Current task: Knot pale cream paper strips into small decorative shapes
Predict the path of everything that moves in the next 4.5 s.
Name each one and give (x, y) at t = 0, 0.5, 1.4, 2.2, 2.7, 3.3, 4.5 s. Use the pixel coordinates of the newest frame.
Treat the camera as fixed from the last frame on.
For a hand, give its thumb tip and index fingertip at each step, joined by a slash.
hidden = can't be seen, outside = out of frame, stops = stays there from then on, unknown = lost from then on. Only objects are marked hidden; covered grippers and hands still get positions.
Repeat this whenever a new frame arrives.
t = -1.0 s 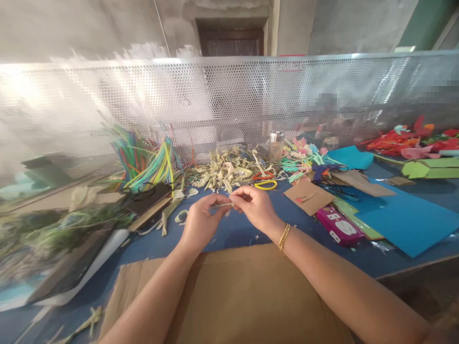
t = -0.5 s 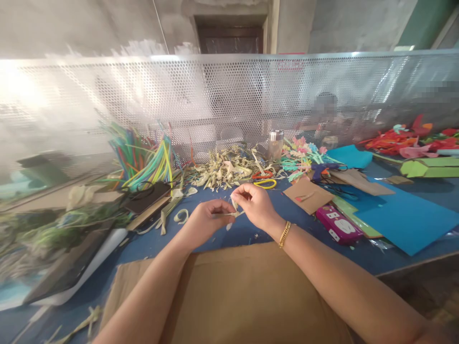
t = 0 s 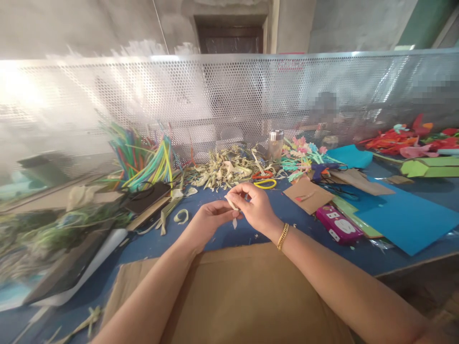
pale cream paper strip: (234, 207) (227, 200) (229, 201) (238, 190) (232, 195) (222, 190) (230, 202)
left hand: (238, 211)/(239, 212) (231, 204)/(228, 203) (231, 205)/(225, 204) (229, 201)/(223, 200) (233, 204)/(229, 211) (221, 194)/(220, 201) (232, 206)/(228, 208)
right hand: (231, 194)/(232, 195) (234, 191)/(243, 201) (229, 203)/(230, 200) (237, 190)/(240, 192) (233, 192)/(237, 197) (233, 190)/(238, 194) (234, 190)/(236, 190)

